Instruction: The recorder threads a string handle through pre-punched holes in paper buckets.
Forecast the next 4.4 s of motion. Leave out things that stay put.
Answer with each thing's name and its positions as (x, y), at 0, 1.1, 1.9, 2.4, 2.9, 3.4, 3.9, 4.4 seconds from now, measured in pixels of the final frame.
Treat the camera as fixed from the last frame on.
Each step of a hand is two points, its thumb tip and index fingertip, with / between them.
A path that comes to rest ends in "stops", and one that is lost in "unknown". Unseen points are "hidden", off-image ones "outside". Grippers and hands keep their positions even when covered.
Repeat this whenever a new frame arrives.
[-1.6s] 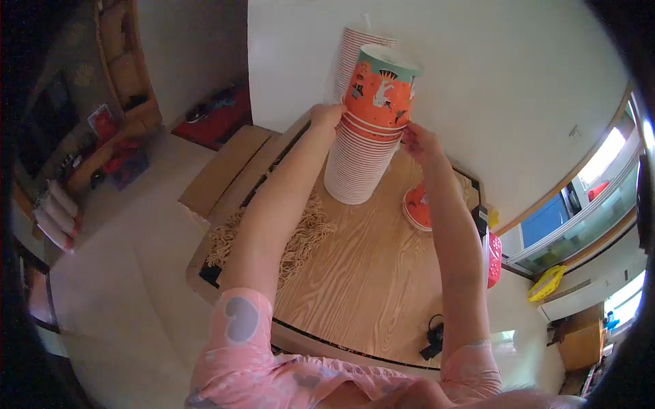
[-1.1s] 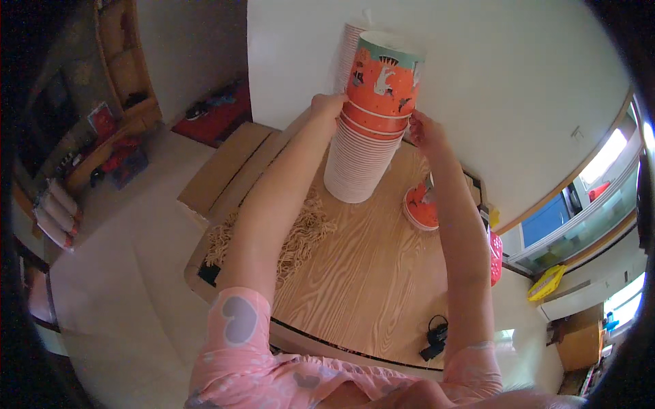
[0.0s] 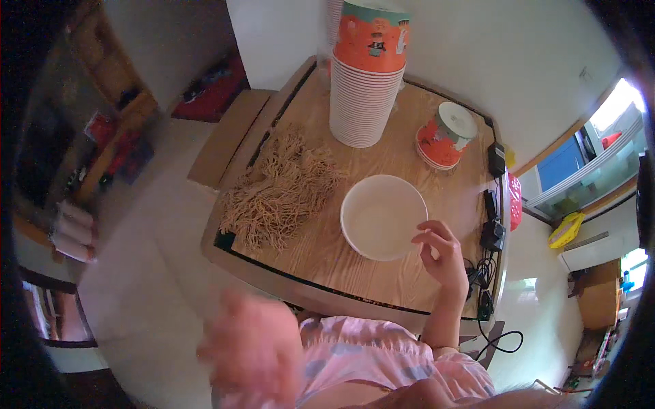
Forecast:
tan string handle: hidden hidden hidden hidden (286, 182) (284, 189) (363, 268) (391, 257)
left hand: (269, 373)/(246, 343) outside (290, 203)/(286, 199) (295, 194)/(291, 190) (293, 182)/(288, 183) (291, 194)/(286, 192) (362, 273)/(361, 268) (340, 266)/(341, 261)
right hand: (422, 243)/(418, 237) outside (419, 236)/(438, 212) (423, 244)/(443, 227) (415, 253)/(422, 240) (406, 261)/(403, 255) (367, 273)/(368, 267) (457, 250)/(451, 251)

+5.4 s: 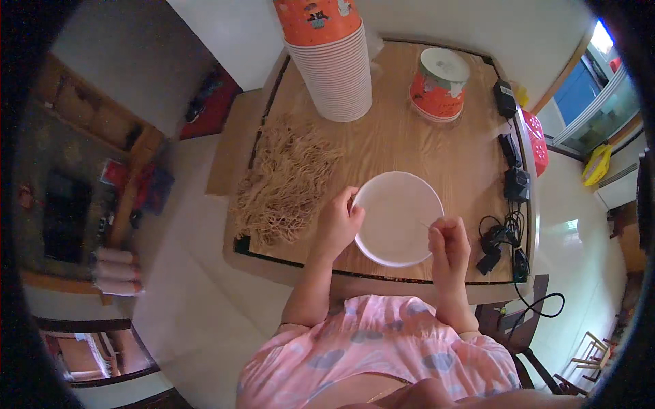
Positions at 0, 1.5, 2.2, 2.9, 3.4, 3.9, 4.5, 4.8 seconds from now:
orange and green paper bucket: (397, 219) (396, 217) (396, 217) (396, 217) (396, 217) (396, 217) (412, 228) (408, 229)
tan string handle: (427, 226) (370, 234) (368, 231) (359, 212) (359, 202) (357, 203) (351, 259) (373, 229)
left hand: (358, 208)/(357, 192) (365, 232)/(362, 236) (364, 235)/(361, 231) (348, 213)/(348, 218) (348, 207)/(352, 199) (349, 209)/(353, 200) (367, 207)/(369, 207) (362, 209)/(366, 209)
right hand: (433, 231)/(435, 230) (381, 244)/(383, 235) (370, 238)/(370, 234) (372, 221)/(373, 214) (368, 206)/(373, 201) (365, 206)/(368, 201) (359, 310)/(343, 297) (395, 328)/(393, 307)

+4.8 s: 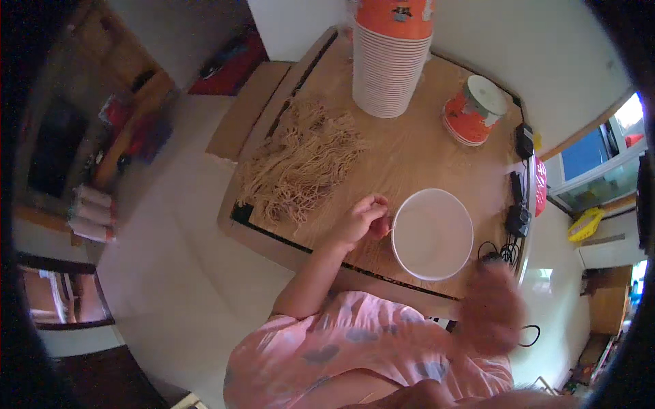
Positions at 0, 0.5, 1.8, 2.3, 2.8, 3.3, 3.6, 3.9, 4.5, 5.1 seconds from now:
orange and green paper bucket: (430, 234) (433, 234) (432, 248) (411, 256) (417, 267) (405, 286) (408, 285) (408, 285) (412, 281) (413, 279)
tan string handle: (390, 227) (392, 227) (398, 196) (405, 201) (408, 215) (402, 223) (409, 218) (406, 218) (404, 215) (395, 229)
left hand: (384, 205)/(387, 205) (394, 205)/(394, 204) (394, 196)/(393, 194) (400, 198)/(396, 192) (408, 217)/(412, 215) (403, 223)/(404, 230) (406, 223)/(405, 231) (405, 222)/(406, 227) (400, 217)/(397, 219) (387, 235)/(394, 230)
right hand: (436, 324)/(439, 303) outside (399, 203)/(402, 202) (407, 200)/(408, 201) (403, 208)/(404, 209) (410, 215)/(410, 218) (418, 203)/(416, 215) (408, 211)/(409, 221) (412, 210)/(415, 210) (408, 213)/(408, 209)

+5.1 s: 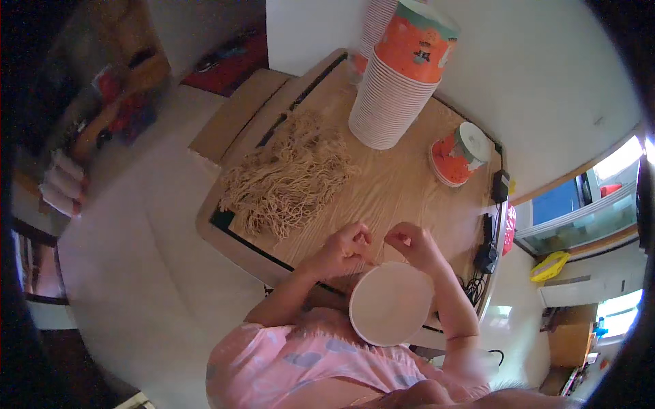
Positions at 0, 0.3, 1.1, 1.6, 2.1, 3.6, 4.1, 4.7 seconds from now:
tan string handle: (376, 256) (391, 251) stops
left hand: (367, 261)/(375, 257) (383, 261)/(390, 257) (391, 247)/(388, 252) (390, 249)/(389, 255) (389, 247)/(388, 253) (386, 250)/(386, 250) stops
right hand: (390, 242)/(389, 239) (394, 244)/(392, 240) (396, 254)/(401, 252) (396, 257)/(400, 257) (397, 256)/(401, 255) (402, 250)/(403, 243) (392, 255)/(386, 248) (396, 247)/(396, 246)

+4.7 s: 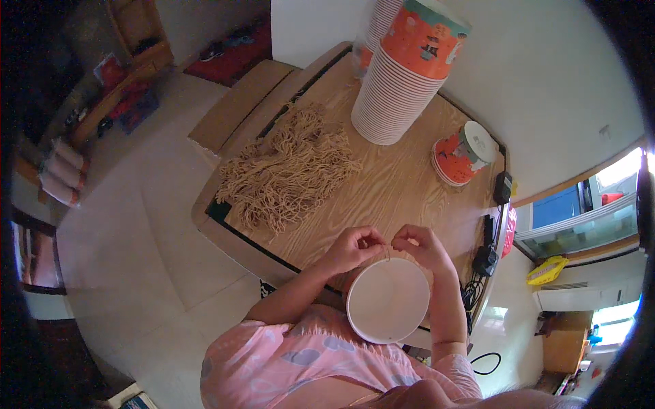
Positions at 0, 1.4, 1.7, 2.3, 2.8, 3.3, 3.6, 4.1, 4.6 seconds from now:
right hand: (395, 246)/(394, 245) (396, 250)/(397, 245) (391, 249)/(396, 247) (392, 251)/(396, 246) (393, 247)/(397, 244) (392, 247)/(396, 243) (389, 249)/(391, 245) (381, 250)/(382, 251) (385, 248)/(383, 247)

